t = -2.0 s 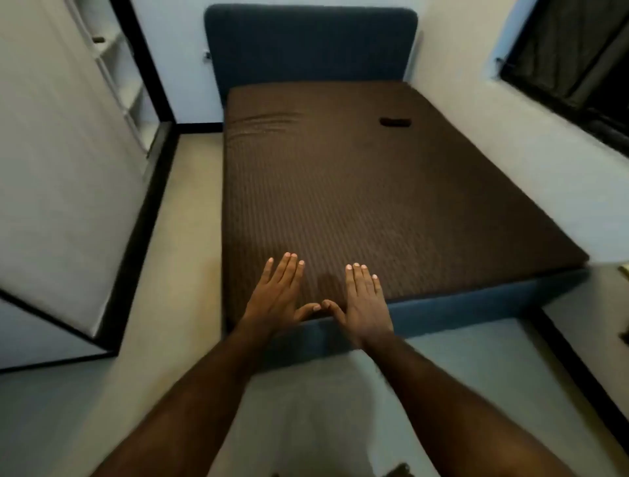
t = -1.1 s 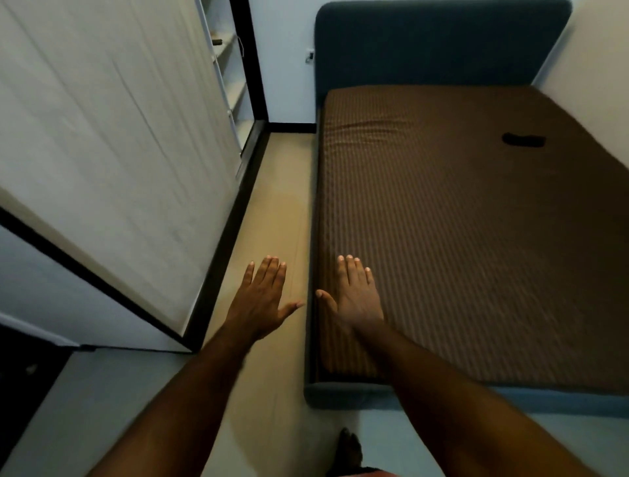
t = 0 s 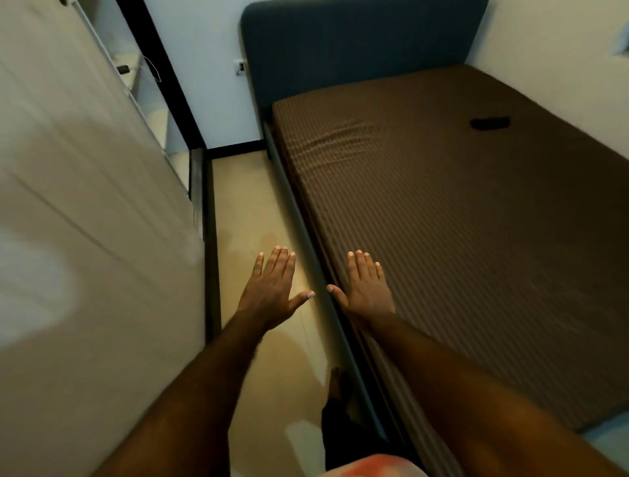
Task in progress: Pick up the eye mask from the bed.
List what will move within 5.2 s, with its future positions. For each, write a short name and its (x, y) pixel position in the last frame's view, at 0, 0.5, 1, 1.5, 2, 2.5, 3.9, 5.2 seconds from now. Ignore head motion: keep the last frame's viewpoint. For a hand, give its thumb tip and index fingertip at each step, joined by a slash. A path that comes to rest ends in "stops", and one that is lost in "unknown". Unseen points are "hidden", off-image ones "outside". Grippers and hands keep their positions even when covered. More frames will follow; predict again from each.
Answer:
left hand: (311, 290)/(291, 254) (318, 194)/(303, 170) (294, 143)/(286, 127) (280, 109)/(279, 96) (303, 85)/(304, 71) (329, 70)/(334, 59) (379, 49)/(388, 40) (452, 124)/(459, 119)
right hand: (330, 284)/(352, 252) (330, 202)/(352, 183) (308, 152)/(330, 139) (291, 111)/(314, 103) (319, 93)/(338, 91) (341, 79)/(361, 79) (396, 60)/(414, 61) (463, 126)/(474, 124)

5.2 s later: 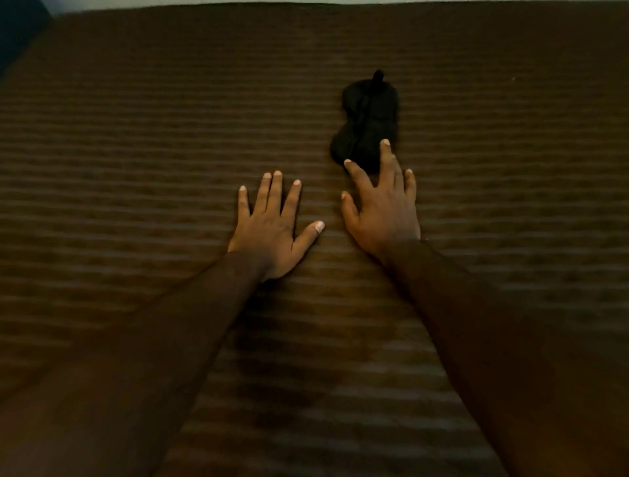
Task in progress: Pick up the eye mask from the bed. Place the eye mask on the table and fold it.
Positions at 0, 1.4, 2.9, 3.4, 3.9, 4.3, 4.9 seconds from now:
black eye mask: (368, 122) (311, 330) hidden hidden hidden hidden hidden
left hand: (319, 221)/(295, 181) (254, 378)/(247, 357) unknown
right hand: (345, 194)/(352, 161) (339, 363)/(336, 359) unknown

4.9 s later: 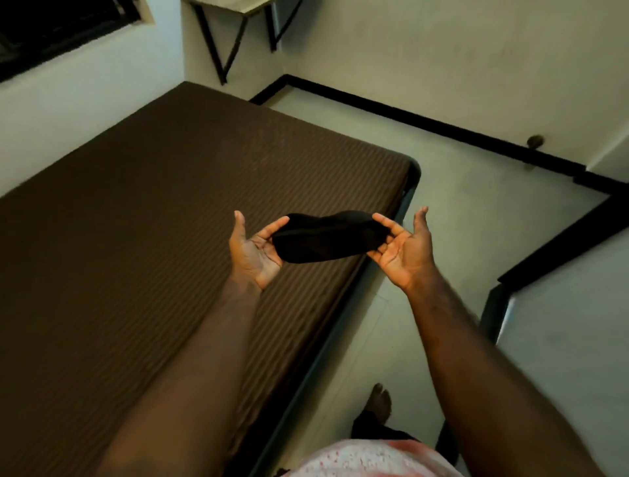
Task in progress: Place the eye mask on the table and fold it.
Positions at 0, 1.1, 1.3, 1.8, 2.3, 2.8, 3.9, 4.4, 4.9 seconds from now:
black eye mask: (328, 237) (449, 97) (468, 85) (495, 57) (476, 22) (444, 13) outside outside outside
left hand: (242, 211)/(290, 222) (401, 63)/(425, 85) (424, 52)/(446, 74) (458, 30)/(477, 46) (440, 6)/(459, 15) outside/(426, 11) outside outside outside
right hand: (421, 208)/(371, 216) (529, 80)/(487, 92) (542, 70)/(501, 82) (555, 40)/(520, 57) outside/(499, 14) outside/(462, 5) outside outside outside

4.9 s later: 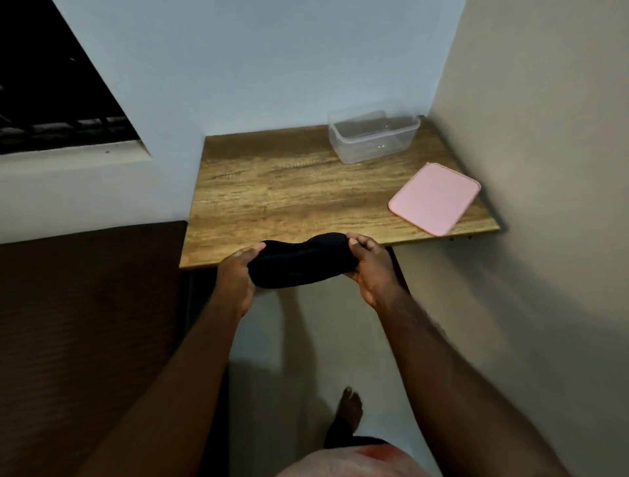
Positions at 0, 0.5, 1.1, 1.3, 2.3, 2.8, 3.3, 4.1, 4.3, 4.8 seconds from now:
black eye mask: (303, 262) (293, 234) (296, 228) (294, 228) (292, 220) (289, 224) (289, 220) (293, 219) (290, 223) (294, 219)
left hand: (261, 251)/(267, 248) (252, 230)/(253, 227) (261, 218)/(260, 214) (260, 216)/(259, 215) (260, 219)/(254, 213) (255, 216)/(254, 212) (253, 226)/(257, 216) (251, 224)/(256, 217) (252, 223)/(256, 217) (288, 209)/(291, 205)
right hand: (350, 244)/(345, 236) (331, 218)/(338, 210) (340, 209)/(339, 210) (345, 205)/(342, 207) (254, 238)/(266, 215) (305, 219)/(328, 202) (273, 224)/(289, 203) (259, 239)/(272, 215) (308, 217)/(323, 199) (330, 210)/(339, 202)

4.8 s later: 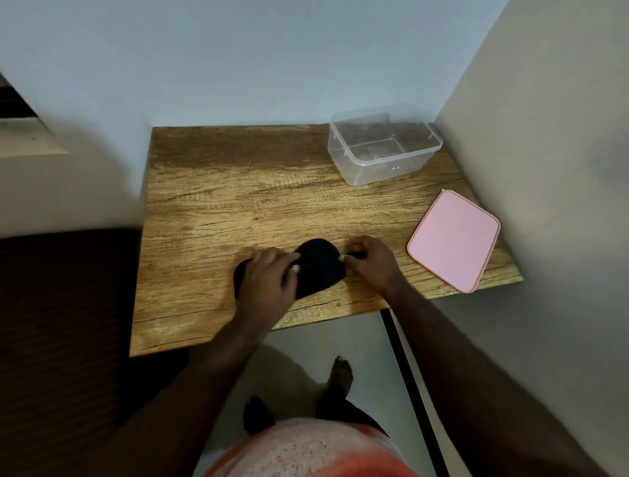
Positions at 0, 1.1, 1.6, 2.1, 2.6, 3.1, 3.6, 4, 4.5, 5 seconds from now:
left hand: (293, 266)/(293, 256) (330, 275)/(328, 254) (329, 267)/(328, 260) (331, 257)/(323, 271) (323, 262)/(320, 258) (322, 266)/(319, 262) (320, 258)/(302, 259) (317, 261)/(304, 261) (316, 260)/(304, 262) (264, 262)/(268, 267)
right hand: (340, 257)/(349, 243) (339, 254)/(340, 256) (336, 256)/(340, 250) (334, 259)/(329, 254) (337, 266)/(330, 258) (335, 257)/(333, 254) (332, 257)/(336, 258) (328, 256)/(338, 260) (330, 256)/(342, 266) (318, 244)/(331, 235)

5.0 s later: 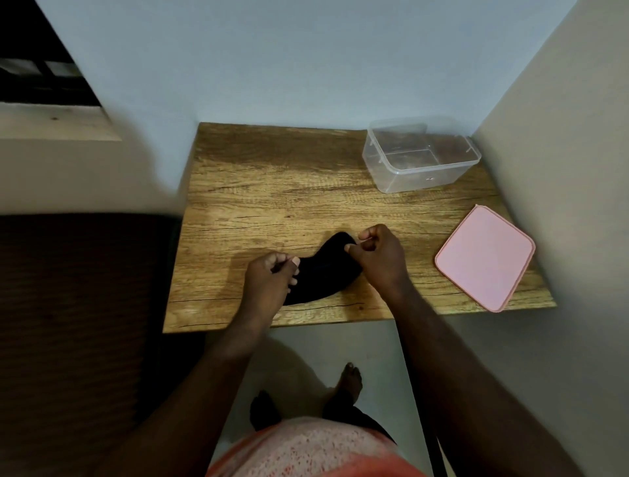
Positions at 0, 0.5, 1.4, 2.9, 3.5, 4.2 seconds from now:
black eye mask: (318, 272) (283, 278) (275, 277) (290, 275) (288, 275) (296, 265)
left hand: (294, 258)/(298, 264) (278, 250)/(283, 257) (257, 273)/(256, 268) (268, 269)/(273, 259) (268, 269)/(272, 259) (284, 285)/(278, 254)
right hand: (347, 246)/(360, 239) (280, 272)/(295, 247) (282, 285)/(277, 254) (307, 265)/(304, 250) (289, 286)/(312, 250) (313, 256)/(310, 256)

